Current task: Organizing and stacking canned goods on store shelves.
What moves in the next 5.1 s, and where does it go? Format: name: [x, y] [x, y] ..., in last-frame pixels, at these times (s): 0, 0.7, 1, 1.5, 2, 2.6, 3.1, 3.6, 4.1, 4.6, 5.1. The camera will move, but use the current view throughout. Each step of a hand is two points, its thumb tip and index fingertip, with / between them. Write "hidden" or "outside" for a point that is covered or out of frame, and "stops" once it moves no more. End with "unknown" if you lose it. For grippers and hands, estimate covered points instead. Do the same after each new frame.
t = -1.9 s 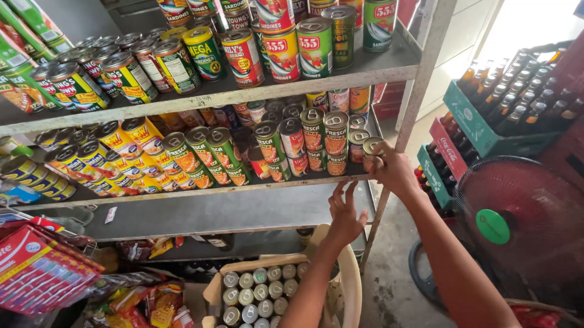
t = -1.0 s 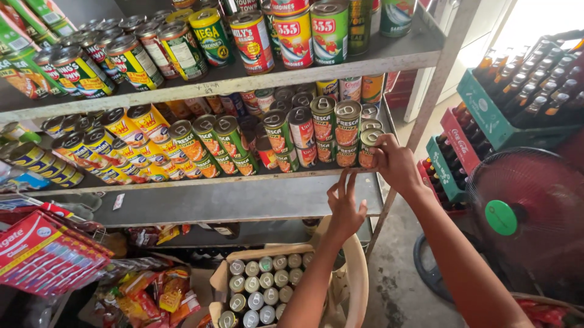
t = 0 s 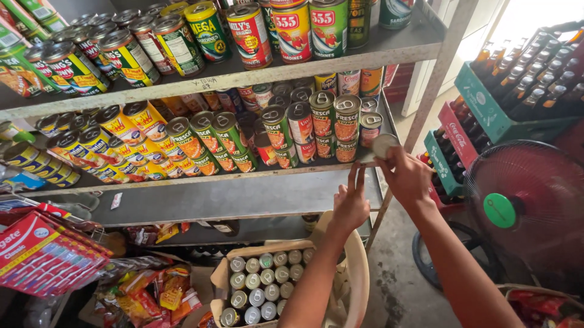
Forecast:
black Family's sardine can: hidden hidden hidden hidden [296, 267] [296, 267] [300, 268] [297, 243] [354, 246] [380, 234] [396, 187]
left hand: [366, 204]/[361, 165] [359, 204]/[363, 165] [373, 201]/[362, 167] [325, 251]/[328, 241] [308, 294]/[309, 290] [302, 289]/[304, 269] [300, 285]/[300, 265] [287, 249]/[301, 247] [349, 251]/[345, 247] [359, 235]/[377, 236] [370, 192]/[372, 186]
right hand: [377, 158]/[391, 156] [391, 146]/[393, 134] [378, 164]/[378, 152] [317, 247]/[312, 239] [300, 289]/[292, 274] [314, 283]/[311, 267] [307, 286]/[310, 266] [311, 251]/[312, 235] [362, 236]/[359, 229] [380, 241]/[372, 230] [382, 207]/[385, 178]

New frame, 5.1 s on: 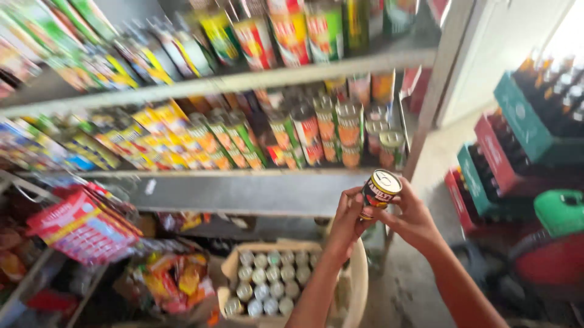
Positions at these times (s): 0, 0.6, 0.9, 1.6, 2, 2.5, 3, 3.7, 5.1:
black Family's sardine can: [380, 192] [376, 4] [366, 16] [355, 26] [354, 24] [352, 20] stops
red Family's sardine can: [255, 44] [255, 44] [255, 44] [255, 44] [249, 46] [238, 40] [191, 46] [185, 54] [171, 51]
red 555 sardine can: [285, 5] [285, 5] [285, 5] [285, 5] [285, 5] [285, 5] [285, 5] [285, 5] outside
red 555 sardine can: [290, 38] [290, 38] [290, 38] [290, 38] [290, 38] [290, 38] [290, 38] [290, 38] [238, 34]
left hand: [357, 196]/[364, 189] [332, 82]/[324, 44] [326, 84]/[327, 53] [316, 100]/[314, 67] [229, 51]/[203, 13] [227, 50]/[199, 28] [191, 54]/[150, 31] [195, 63]/[159, 53] [253, 38]/outside
right hand: [368, 212]/[376, 182] [363, 21]/outside [350, 29]/outside [351, 36]/outside [352, 38]/outside [246, 99]/[231, 66] [208, 107]/[200, 76] [208, 106]/[195, 73] [286, 93]/[275, 88]

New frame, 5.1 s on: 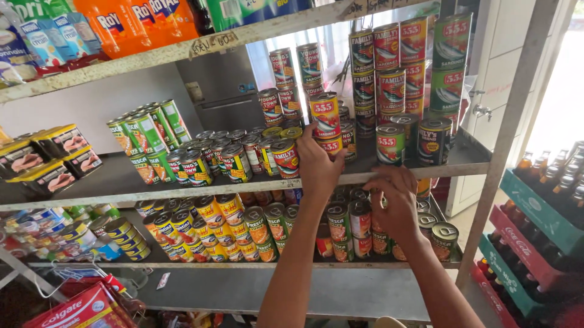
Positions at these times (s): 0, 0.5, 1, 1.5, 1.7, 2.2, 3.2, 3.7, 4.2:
green 555 sardine can: [452, 41] [452, 41] [452, 41] [428, 43] [414, 51] [372, 104] [370, 124] [361, 142] [365, 148]
green 555 sardine can: [447, 89] [447, 89] [447, 89] [431, 89] [424, 94] [412, 103] [470, 88] [450, 137] [457, 143]
left hand: [347, 151]/[312, 125] [342, 151]/[306, 124] [342, 150]/[307, 126] [349, 147]/[309, 126] [353, 144]/[306, 123] [386, 108]/[368, 79] [388, 130]/[374, 120] [380, 142]/[369, 132] [346, 149]/[317, 122]
right hand: [377, 191]/[370, 187] [380, 193]/[373, 186] [427, 143]/[454, 105] [403, 159]/[440, 105] [418, 125]/[471, 83] [407, 116]/[420, 83] [454, 105]/[491, 82] [442, 134]/[464, 118] [383, 127]/[404, 90]

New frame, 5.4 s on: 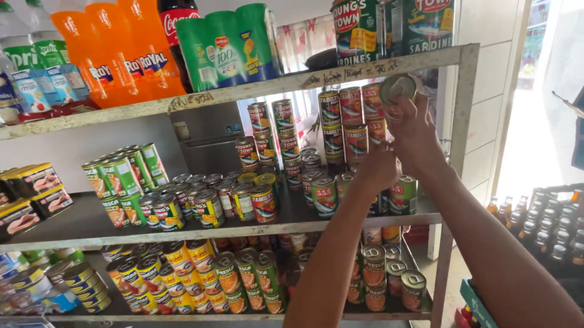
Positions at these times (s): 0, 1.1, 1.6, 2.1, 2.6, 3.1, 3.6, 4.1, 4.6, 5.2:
black Family's sardine can: [379, 202] [379, 202] [379, 202] [379, 202] [379, 202] [379, 202] [341, 186] stops
red 555 sardine can: [399, 95] [376, 137] [385, 136] [372, 142] stops
green 555 sardine can: [346, 187] [346, 187] [346, 187] [346, 187] [346, 187] [346, 187] [313, 189] stops
green 555 sardine can: [324, 196] [324, 196] [324, 196] [325, 190] [292, 191] [293, 198] stops
green 555 sardine can: [402, 195] [402, 195] [402, 195] [402, 185] [401, 190] [396, 192] [366, 192] [394, 127] [381, 145] [378, 148]
left hand: [398, 158]/[391, 144] [397, 166]/[393, 167] [386, 158]/[380, 160] [340, 187]/[323, 166] [304, 201]/[288, 174] [342, 195]/[330, 167] [354, 196]/[350, 177] [393, 204]/[386, 182] [396, 206]/[387, 180] [388, 207]/[386, 190]
right hand: [397, 135]/[383, 114] [373, 143]/[380, 121] [389, 137]/[404, 115] [388, 197]/[406, 159] [391, 203]/[409, 161] [388, 206]/[407, 164] [357, 212]/[378, 178] [384, 144]/[409, 112] [383, 159]/[387, 122] [373, 159]/[377, 133]

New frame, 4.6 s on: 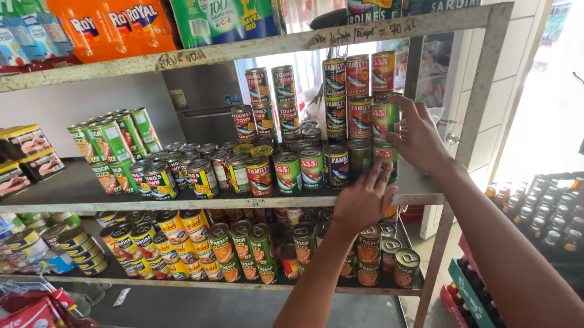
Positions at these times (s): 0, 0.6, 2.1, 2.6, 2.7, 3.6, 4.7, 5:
green 555 sardine can: [312, 169] [312, 169] [399, 70] [392, 78] [390, 80] [408, 77] stops
green 555 sardine can: [385, 121] [381, 123] [386, 119] [386, 119] [386, 119] [386, 119] [403, 120] [401, 119]
green 555 sardine can: [386, 159] [386, 159] [386, 159] [390, 158] [391, 158] [398, 156] [401, 157] [396, 156]
left hand: [396, 187]/[388, 160] [387, 187]/[386, 170] [413, 183]/[404, 142] [404, 181]/[399, 144] [404, 182]/[400, 145] [389, 186]/[392, 153] [374, 199]/[374, 197] [377, 196]/[373, 197]
right hand: [385, 137]/[393, 96] [374, 135]/[381, 106] [377, 82]/[417, 46] [375, 96]/[403, 49] [377, 106]/[407, 55] [400, 166]/[422, 134] [401, 159]/[424, 133] [425, 133]/[436, 129]

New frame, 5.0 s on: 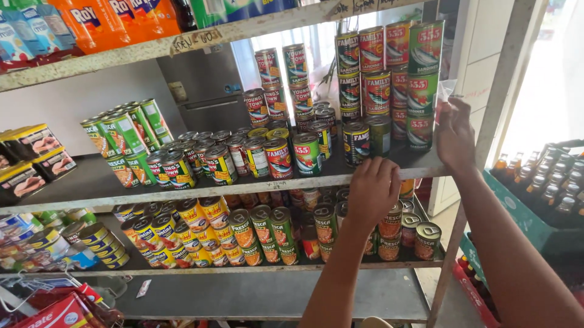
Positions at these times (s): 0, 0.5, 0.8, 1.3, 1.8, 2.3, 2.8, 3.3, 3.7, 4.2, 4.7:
black Family's sardine can: [357, 144] [357, 144] [357, 144] [357, 144] [357, 144] [357, 144] [357, 144] [353, 132] stops
green 555 sardine can: [308, 154] [308, 154] [300, 152] [371, 121] [427, 137] [433, 140] stops
dark olive green can: [379, 136] [379, 136] [379, 136] [379, 136] [379, 136] [378, 133] [378, 130] [377, 126] [378, 130] [376, 140] [373, 148]
left hand: [398, 171]/[393, 172] [370, 184]/[371, 166] [328, 192]/[323, 179] [353, 174]/[351, 162] [406, 179]/[396, 162] [357, 175]/[355, 161] [333, 171]/[332, 163] [341, 165]/[349, 137] [358, 164]/[345, 137] [359, 152]/[357, 141] [312, 161]/[312, 136]
right hand: [443, 105]/[452, 101] [392, 129]/[388, 114] [294, 159]/[295, 139] [364, 120]/[378, 97] [420, 136]/[434, 117] [375, 148]/[373, 120] [353, 147]/[357, 124] [370, 140]/[385, 110] [381, 129]/[382, 114] [379, 130]/[385, 124] [387, 137]/[397, 129]

